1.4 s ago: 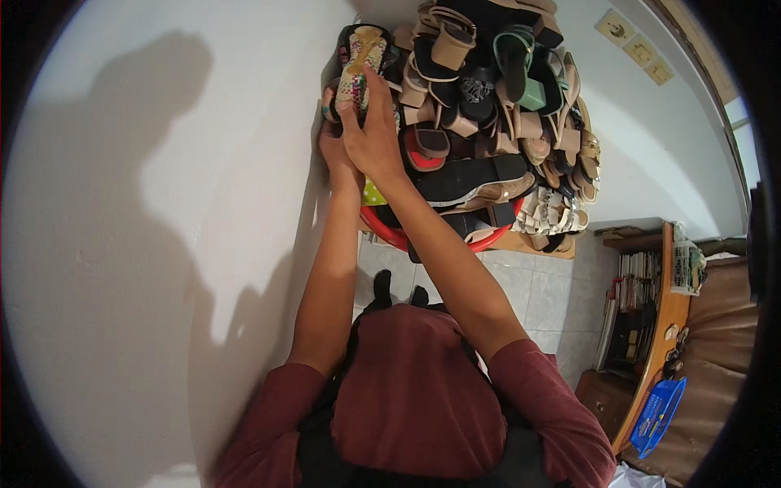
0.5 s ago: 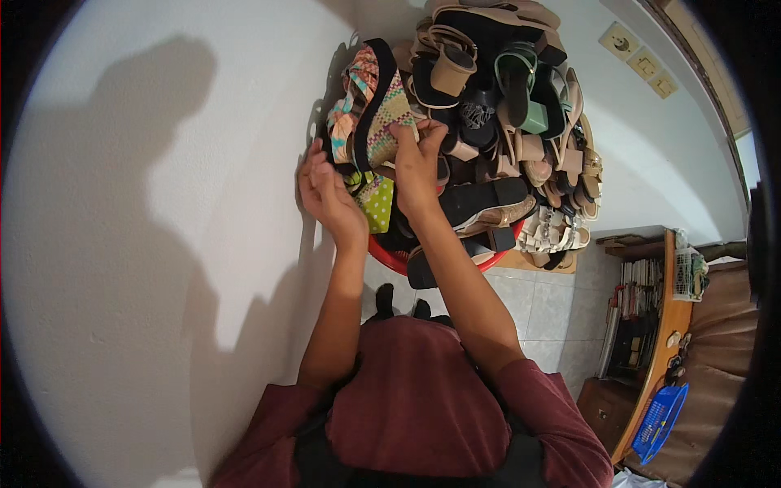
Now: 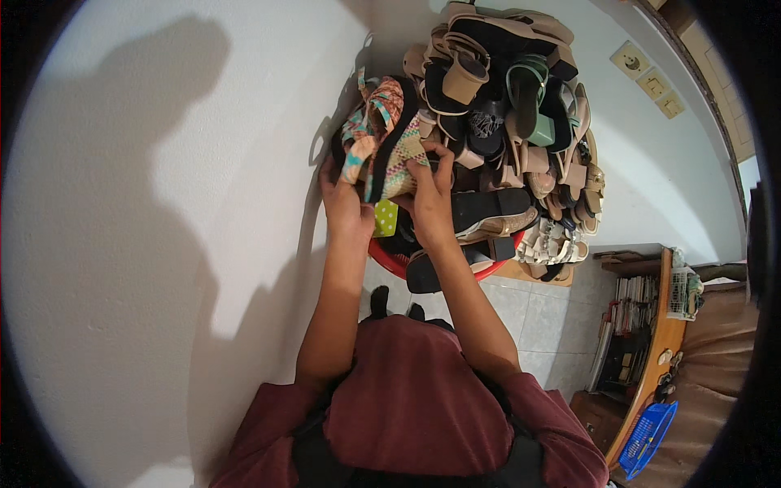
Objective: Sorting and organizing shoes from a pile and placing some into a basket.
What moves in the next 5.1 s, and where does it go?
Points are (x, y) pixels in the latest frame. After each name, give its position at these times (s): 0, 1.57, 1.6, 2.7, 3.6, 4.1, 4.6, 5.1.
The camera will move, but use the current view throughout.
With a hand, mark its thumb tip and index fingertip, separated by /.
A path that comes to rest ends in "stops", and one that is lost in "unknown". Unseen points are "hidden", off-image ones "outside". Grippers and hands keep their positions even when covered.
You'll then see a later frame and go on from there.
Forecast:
left hand: (352, 157)/(349, 149) (364, 176)/(352, 156) (360, 184)/(347, 164) (427, 256)/(427, 233) (573, 380)/(575, 380) (589, 406)/(592, 406) (624, 406)/(627, 406) (643, 399)/(644, 399)
right hand: (411, 161)/(422, 142) (371, 165)/(410, 126) (370, 174)/(408, 131) (449, 255)/(457, 228) (574, 395)/(577, 390) (586, 419)/(587, 415) (619, 418)/(620, 416) (637, 407)/(638, 405)

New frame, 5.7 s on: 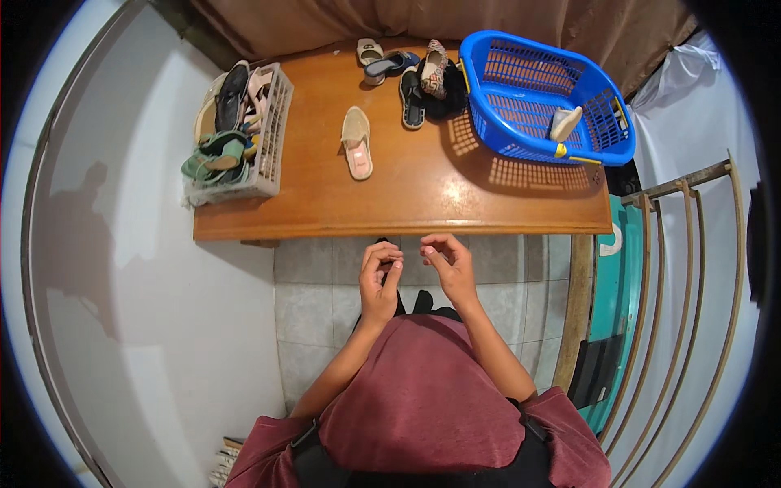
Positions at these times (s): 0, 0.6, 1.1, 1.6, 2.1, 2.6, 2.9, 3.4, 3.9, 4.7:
geometric patterned flat shoe: (433, 70) (433, 70) (433, 70) (433, 70) (433, 70) (433, 69) (412, 67) (375, 101) (382, 113) (379, 106)
left hand: (400, 262)/(399, 255) (401, 166)/(401, 158) (410, 146)/(407, 130) (425, 118)/(410, 99) (432, 103)/(411, 109) (432, 101)/(419, 101) (407, 110)/(392, 104) (381, 143)/(362, 138) (387, 150)/(368, 148) (426, 144)/(414, 136)
right hand: (428, 247)/(424, 240) (419, 163)/(416, 159) (432, 143)/(428, 140) (437, 136)/(436, 130) (440, 126)/(446, 129) (447, 121)/(449, 129) (450, 127)/(448, 133) (446, 132)/(447, 135) (444, 127)/(446, 133) (442, 135)/(439, 140)

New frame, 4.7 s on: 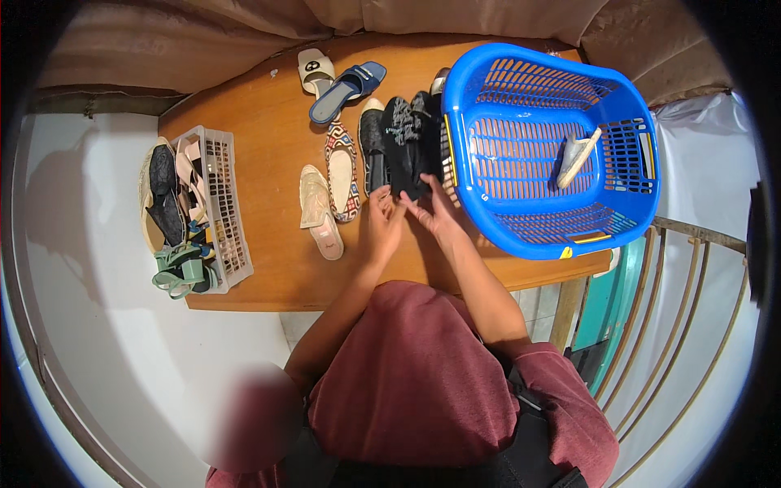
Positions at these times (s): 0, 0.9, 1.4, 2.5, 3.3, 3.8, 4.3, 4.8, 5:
black suede loafer: (402, 148) (379, 240) (315, 263) (376, 318) (355, 311) (275, 326) (181, 225) (171, 208) (166, 208)
black suede loafer: (427, 137) (442, 206) (412, 248) (439, 284) (394, 290) (305, 298) (206, 209) (190, 191) (184, 189)
left hand: (404, 203)/(390, 188) (369, 226)/(397, 226) (318, 263)/(336, 230) (373, 313)/(391, 255) (384, 316)/(394, 279) (283, 304)/(307, 270) (193, 210)/(204, 203) (191, 205)/(159, 183) (192, 211)/(160, 188)
right hand: (424, 176)/(421, 178) (455, 239)/(448, 237) (446, 282)/(451, 249) (482, 219)/(466, 212) (418, 251)/(431, 207) (299, 321)/(315, 255) (206, 228)/(226, 176) (195, 205)/(206, 157) (192, 202)/(198, 152)

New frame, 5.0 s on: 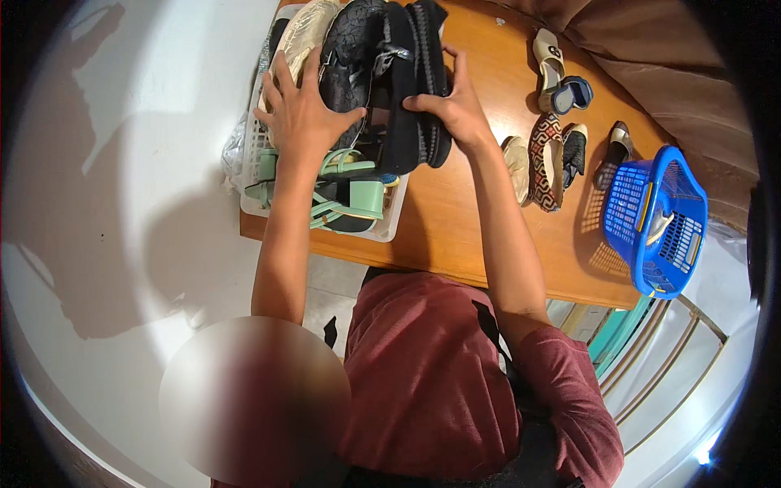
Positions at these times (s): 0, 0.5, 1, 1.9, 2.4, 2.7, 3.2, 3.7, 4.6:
black suede loafer: (398, 89) (381, 82) (386, 61) (386, 82) stops
black suede loafer: (431, 82) (412, 70) (411, 57) (415, 77) (419, 75) (413, 92) stops
left hand: (356, 110)/(319, 53) (345, 105)/(311, 68) (388, 68)/(384, 24) (367, 109)/(366, 84) (379, 128)/(366, 121) (383, 132)/(362, 118) (377, 150)/(362, 126) (420, 230)/(415, 201) (559, 286)/(572, 267)
right hand: (406, 102)/(437, 46) (381, 103)/(422, 53) (368, 99)/(406, 62) (380, 108)/(435, 70) (406, 108)/(434, 77) (402, 107)/(435, 75) (399, 142)/(431, 98) (435, 219)/(455, 166) (580, 273)/(577, 259)

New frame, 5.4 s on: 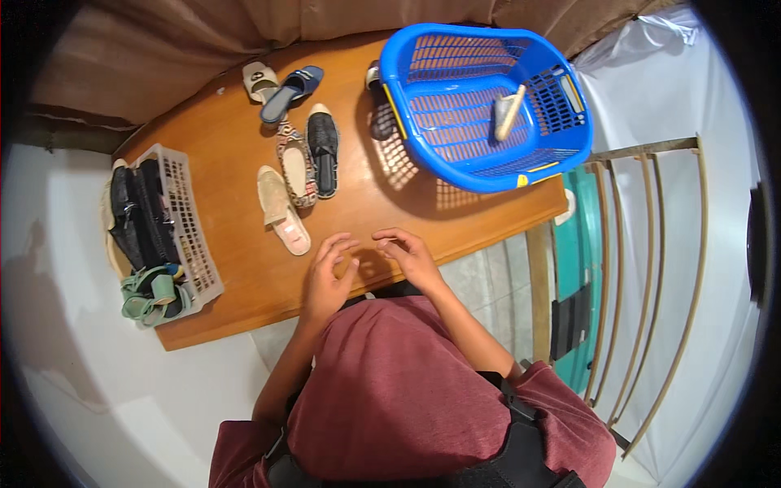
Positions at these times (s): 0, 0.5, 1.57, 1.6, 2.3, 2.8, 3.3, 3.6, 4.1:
cream mesh mule: (508, 113) (508, 113) (508, 113) (508, 113) (517, 113) (505, 113) (504, 114) (508, 101) (427, 192)
left hand: (358, 259)/(358, 242) (380, 247)/(372, 224) (484, 193)/(485, 176) (488, 190)/(490, 173) (512, 128)/(508, 129) (493, 130)/(491, 140) (507, 123)/(503, 129) (497, 123)/(476, 107) (357, 167)/(357, 156)
right hand: (384, 243)/(377, 237) (399, 233)/(391, 226) (489, 211)/(482, 203) (495, 208)/(489, 200) (521, 119)/(517, 114) (509, 143)/(497, 119) (510, 125)/(511, 119) (524, 139)/(520, 119) (529, 176)/(528, 164)

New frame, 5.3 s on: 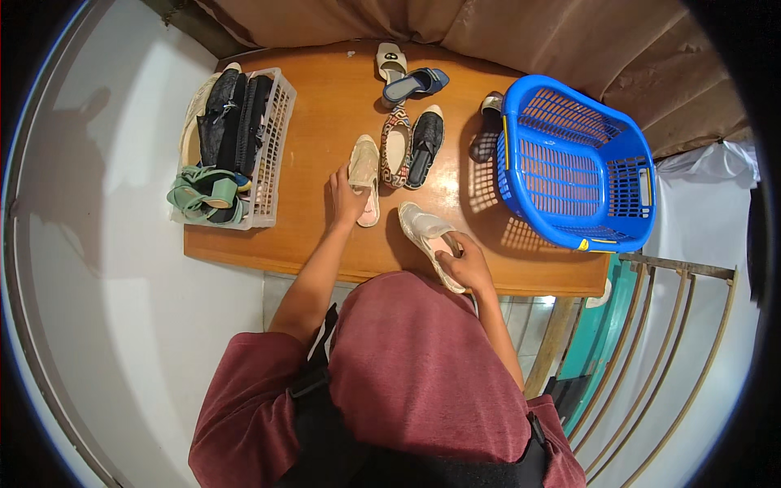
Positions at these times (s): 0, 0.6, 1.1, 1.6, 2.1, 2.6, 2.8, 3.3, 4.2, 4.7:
cream mesh mule: (434, 245) (434, 231) (456, 211) (464, 251) (464, 263) (455, 252) (449, 238) (432, 229) (380, 262) (331, 226)
beige mesh mule: (364, 178) (359, 201) (368, 209) (431, 209) (455, 230) (438, 222) (426, 217) (408, 210) (361, 237) (320, 213)
left hand: (366, 189)/(345, 166) (370, 210)/(342, 187) (344, 221)/(375, 201) (394, 206)/(421, 203) (424, 242)/(458, 240) (422, 247)/(447, 227) (430, 251)/(431, 204) (426, 263)/(389, 191) (333, 289)/(346, 252) (313, 265)/(308, 249)
right hand: (437, 252)/(444, 232) (432, 249)/(444, 224) (462, 243)/(464, 210) (487, 257)/(498, 232) (479, 265)/(480, 250) (491, 231)/(489, 210) (492, 231)/(487, 212) (475, 228)/(470, 205) (409, 196)/(416, 182) (359, 167)/(387, 156)

